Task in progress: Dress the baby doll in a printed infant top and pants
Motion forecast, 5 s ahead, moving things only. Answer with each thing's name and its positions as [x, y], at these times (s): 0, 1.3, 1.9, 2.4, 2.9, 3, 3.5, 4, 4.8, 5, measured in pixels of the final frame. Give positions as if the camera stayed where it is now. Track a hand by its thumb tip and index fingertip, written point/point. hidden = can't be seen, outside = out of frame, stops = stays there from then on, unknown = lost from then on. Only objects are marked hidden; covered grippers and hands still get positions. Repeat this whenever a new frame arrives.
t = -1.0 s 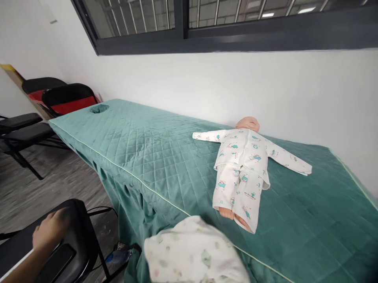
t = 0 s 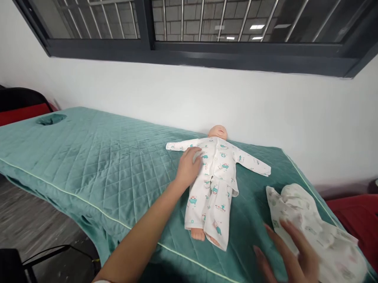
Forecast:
left hand: [198, 157]/[203, 150] [215, 140]/[220, 138] [215, 141]/[221, 139] [216, 141]/[221, 142] [218, 141]/[224, 143] [217, 141]/[224, 143] [216, 141]/[219, 140] [215, 142]/[220, 139] [215, 141]/[219, 141] [215, 141]/[220, 142]
right hand: [259, 249]/[267, 229] [218, 144]/[218, 141] [218, 145]/[217, 142] [219, 145]/[220, 142] [219, 145]/[218, 138] [219, 144]/[218, 138] [224, 144]/[221, 142] [223, 145]/[220, 141] [223, 144]/[222, 142] [223, 144]/[221, 143]

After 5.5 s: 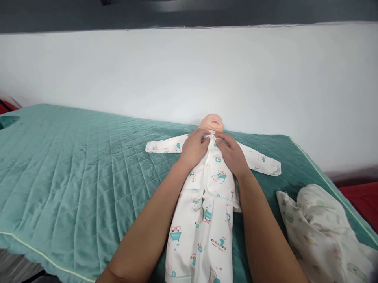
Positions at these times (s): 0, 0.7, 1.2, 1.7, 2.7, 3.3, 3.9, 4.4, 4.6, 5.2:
left hand: [207, 137]/[212, 135] [210, 135]/[217, 133] [207, 142]/[212, 139] [209, 149]/[213, 146] [210, 148]/[212, 148] [210, 150]/[208, 152] [206, 152]/[208, 153] [207, 150]/[209, 152] [206, 151]/[209, 152] [209, 149]/[212, 147]
right hand: [217, 140]/[213, 136] [217, 140]/[215, 135] [215, 154]/[216, 142] [214, 158]/[212, 151] [214, 156]/[212, 150] [214, 152]/[213, 152] [214, 156]/[212, 152] [215, 156]/[213, 153] [215, 156]/[212, 152] [217, 155]/[213, 150]

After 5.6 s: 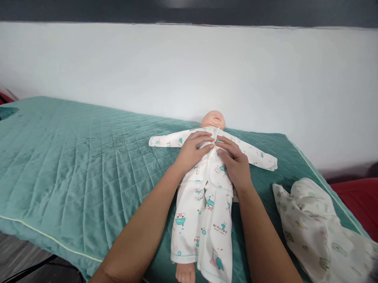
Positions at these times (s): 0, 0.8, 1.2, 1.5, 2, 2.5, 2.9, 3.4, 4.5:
left hand: [213, 145]/[216, 141] [211, 148]/[212, 151] [210, 161]/[210, 162] [210, 162]/[207, 164] [207, 164]/[206, 165] [209, 162]/[213, 160] [212, 162]/[208, 162] [198, 138]/[194, 142] [175, 127]/[172, 148]
right hand: [219, 150]/[216, 144] [221, 149]/[219, 149] [213, 159]/[212, 160] [213, 160]/[212, 161] [213, 162]/[211, 162] [212, 162]/[209, 161] [216, 156]/[213, 156] unknown

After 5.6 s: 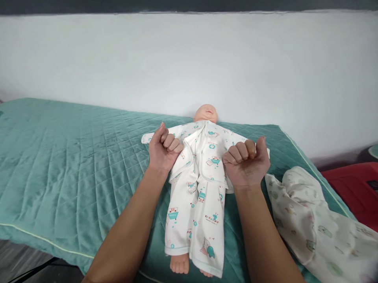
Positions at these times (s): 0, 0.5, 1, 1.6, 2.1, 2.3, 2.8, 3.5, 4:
left hand: [163, 122]/[160, 143] [170, 124]/[162, 144] [175, 125]/[164, 144] [166, 120]/[172, 134] [169, 119]/[168, 142] [172, 119]/[170, 142] [197, 138]/[195, 136] [198, 140]/[195, 142] [203, 148]/[202, 147]
right hand: [263, 134]/[252, 158] [252, 135]/[251, 160] [257, 133]/[246, 158] [255, 135]/[247, 161] [247, 133]/[244, 160] [244, 133]/[242, 160] [215, 143]/[214, 150] [208, 147]/[204, 148] [205, 148]/[204, 149]

